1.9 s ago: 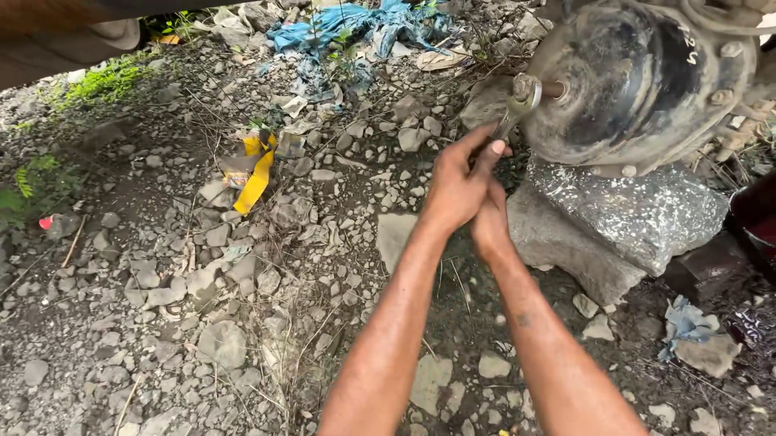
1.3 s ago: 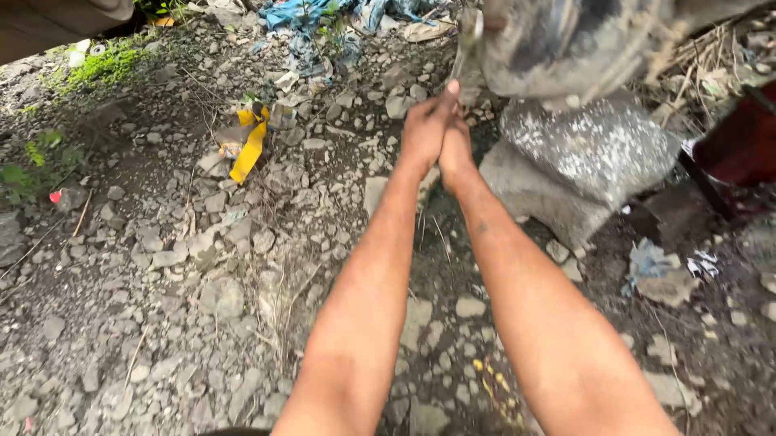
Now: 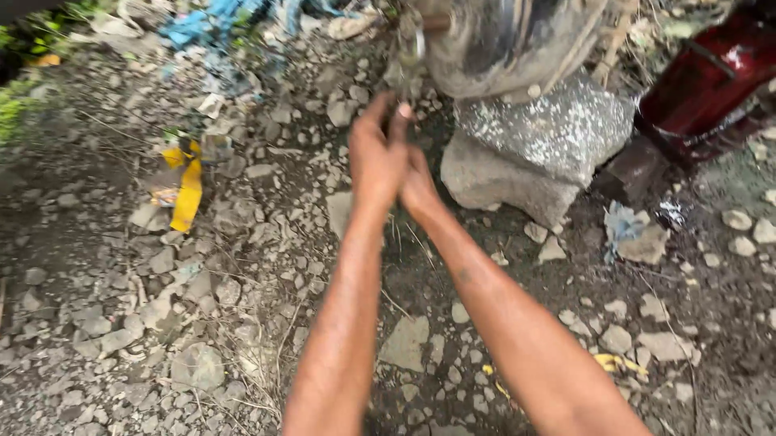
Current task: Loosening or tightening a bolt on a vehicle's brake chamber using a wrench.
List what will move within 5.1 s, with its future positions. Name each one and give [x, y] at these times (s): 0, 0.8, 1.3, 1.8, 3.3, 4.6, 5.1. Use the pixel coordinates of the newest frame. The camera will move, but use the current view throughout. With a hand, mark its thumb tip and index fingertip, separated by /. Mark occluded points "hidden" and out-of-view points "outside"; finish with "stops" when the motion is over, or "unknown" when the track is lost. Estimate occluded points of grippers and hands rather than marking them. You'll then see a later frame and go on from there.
silver open-end wrench: [405, 91] [401, 83] [433, 76] [419, 111] [457, 95] [418, 101] [437, 86]
rusty hex-head brake chamber bolt: [424, 24] [421, 29] [429, 32] [439, 37] stops
left hand: [406, 109]/[393, 90] [403, 98]/[408, 123] [439, 95]/[463, 117] [424, 137]/[428, 129] [458, 109]/[481, 119] [423, 116]/[432, 143] [441, 99]/[463, 116]
right hand: [387, 150]/[377, 150] [393, 119]/[378, 116] [457, 109]/[429, 138] [414, 183]/[403, 193] [479, 116]/[452, 140] [418, 137]/[393, 144] [459, 126]/[429, 146]

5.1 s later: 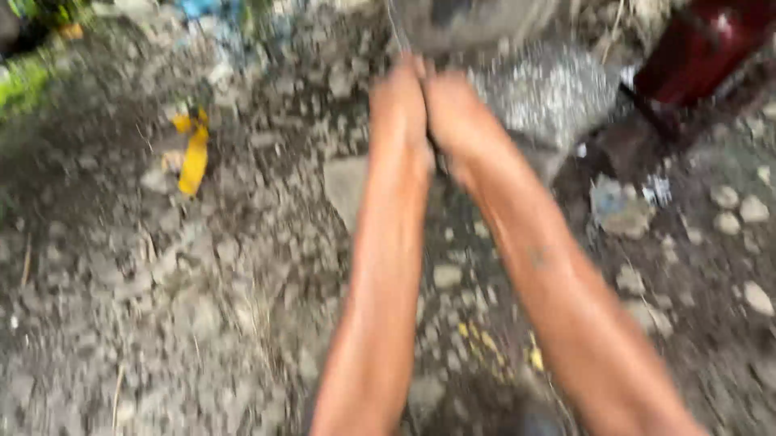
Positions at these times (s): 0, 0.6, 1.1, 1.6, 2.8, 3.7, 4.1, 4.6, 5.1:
silver open-end wrench: [403, 42] [408, 85] [407, 69] [377, 33] [405, 83] [396, 65] [392, 100] [376, 62] [378, 43]
rusty hex-head brake chamber bolt: outside outside [413, 13] hidden hidden hidden [383, 19] [387, 8] hidden
left hand: [409, 57]/[430, 73] [411, 99]/[418, 91] [405, 82]/[414, 69] [384, 44]/[400, 80] [403, 95]/[404, 77] [402, 82]/[430, 105] [397, 115]/[397, 98] [373, 72]/[380, 56] [372, 59]/[387, 78]
right hand: [420, 78]/[398, 101] [404, 156]/[393, 162] [398, 117]/[381, 124] [391, 74]/[375, 81] [386, 138]/[382, 135] [412, 94]/[392, 104] [395, 174]/[386, 179] [364, 109]/[358, 106] [375, 76]/[355, 86]

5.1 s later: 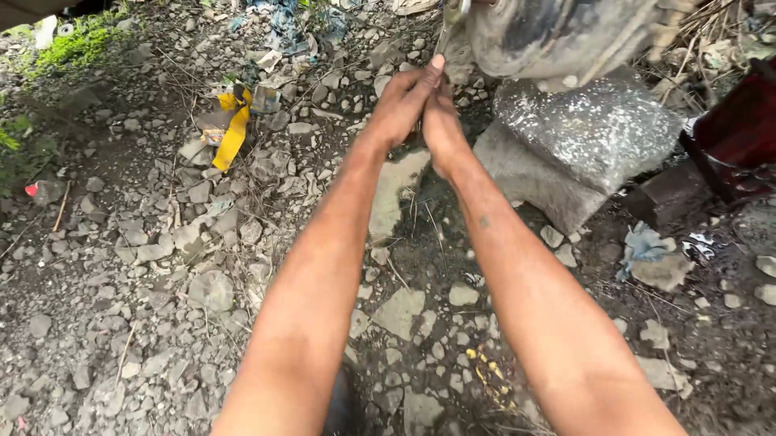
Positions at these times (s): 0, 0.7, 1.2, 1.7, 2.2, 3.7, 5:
silver open-end wrench: [441, 48] [476, 89] [462, 103] [466, 94] [451, 75] [468, 97] [459, 81]
left hand: [435, 65]/[443, 85] [485, 104]/[483, 124] [463, 120]/[463, 111] [462, 105]/[464, 88] [443, 96]/[458, 107] [470, 114]/[465, 103] [458, 99]/[461, 81]
right hand: [432, 82]/[408, 88] [487, 132]/[469, 173] [444, 158]/[432, 161] [443, 138]/[431, 142] [450, 104]/[420, 127] [443, 160]/[437, 161] [437, 125]/[426, 136]

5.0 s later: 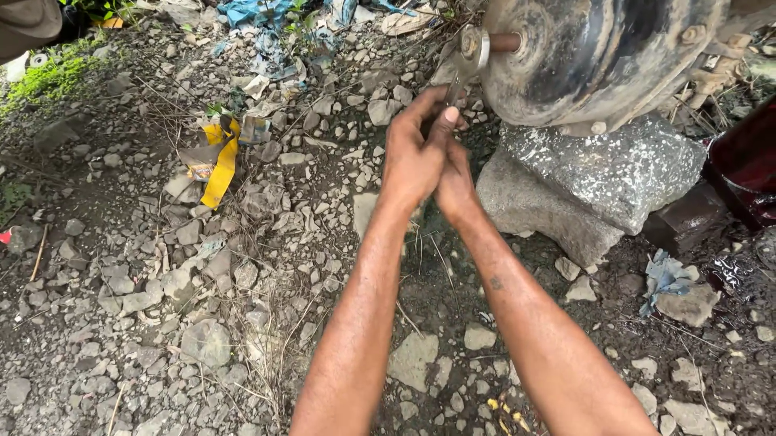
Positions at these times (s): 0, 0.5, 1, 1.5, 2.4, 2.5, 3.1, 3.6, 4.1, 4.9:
silver open-end wrench: [453, 94] [454, 74] [451, 69] hidden hidden hidden [495, 92] [457, 121] [453, 112] [454, 137]
rusty hex-head brake chamber bolt: [485, 42] [487, 13] hidden hidden hidden hidden [509, 1] [463, 33] [457, 33] [462, 54]
left hand: [454, 116]/[456, 95] [454, 99]/[458, 121] [462, 88]/[465, 120] [398, 200]/[403, 212] [505, 135]/[524, 141] [511, 122]/[533, 147] [480, 111]/[512, 124] [449, 145]/[485, 174] [443, 132]/[487, 162] [457, 162]/[476, 152]
right hand: [431, 142]/[419, 153] [446, 113]/[427, 107] [459, 115]/[433, 124] [443, 180]/[411, 186] [524, 149]/[509, 131] [530, 142]/[518, 118] [503, 133]/[470, 135] [469, 151]/[449, 188] [461, 136]/[456, 184] [474, 185]/[434, 197]

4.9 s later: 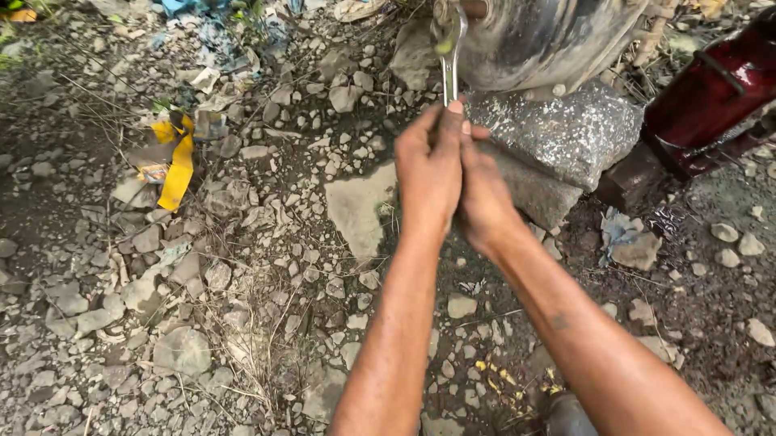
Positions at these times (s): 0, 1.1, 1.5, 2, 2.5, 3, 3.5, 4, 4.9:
silver open-end wrench: [450, 87] [438, 77] [450, 98] [439, 88] [431, 72] [435, 41] [450, 101] [426, 73] [457, 130]
rusty hex-head brake chamber bolt: [458, 8] hidden hidden hidden [457, 6] [455, 8] [453, 9] [451, 11] [442, 15]
left hand: [456, 106]/[470, 99] [445, 98]/[449, 118] [450, 116]/[479, 122] [445, 104]/[452, 97] [431, 102]/[446, 111] [435, 43]/[463, 61] [455, 120]/[458, 104] [419, 86]/[422, 67] [474, 140]/[479, 144]
right hand: [468, 131]/[430, 149] [438, 112]/[414, 115] [472, 125]/[449, 153] [424, 153]/[413, 163] [423, 120]/[402, 120] [447, 68]/[416, 91] [441, 167]/[423, 175] [401, 127]/[395, 127] [471, 195]/[448, 207]

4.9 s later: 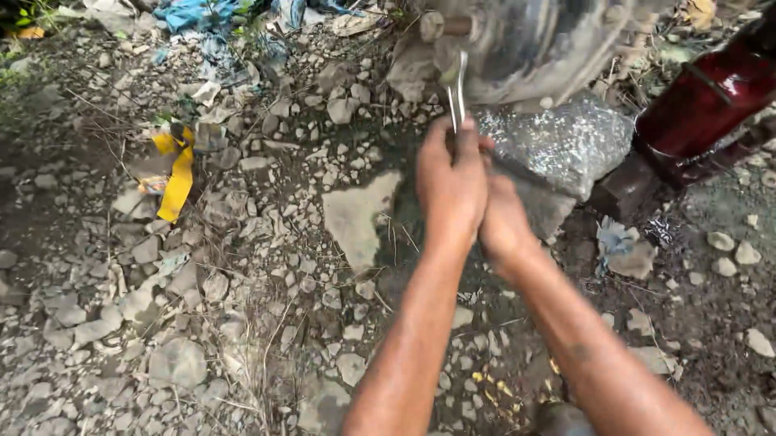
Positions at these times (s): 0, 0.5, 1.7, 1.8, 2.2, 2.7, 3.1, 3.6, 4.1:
silver open-end wrench: [458, 115] [432, 74] [441, 93] [445, 104] [432, 83] [418, 70] [397, 69] [439, 109] [428, 95]
rusty hex-head brake chamber bolt: [444, 25] [444, 25] [436, 12] [440, 34] outside [439, 10] [414, 15] [422, 31] [438, 7]
left hand: [474, 122]/[479, 127] [432, 82]/[435, 74] [448, 110]/[473, 125] [455, 127]/[476, 148] [433, 109]/[441, 105] [407, 86]/[412, 68] [391, 85]/[396, 103] [455, 126]/[468, 136] [434, 117]/[440, 111]
right hand: [472, 177]/[451, 189] [410, 139]/[410, 126] [462, 121]/[438, 154] [469, 136]/[442, 176] [433, 139]/[417, 156] [405, 112]/[389, 118] [387, 112]/[377, 103] [457, 139]/[441, 178] [425, 156]/[413, 170]

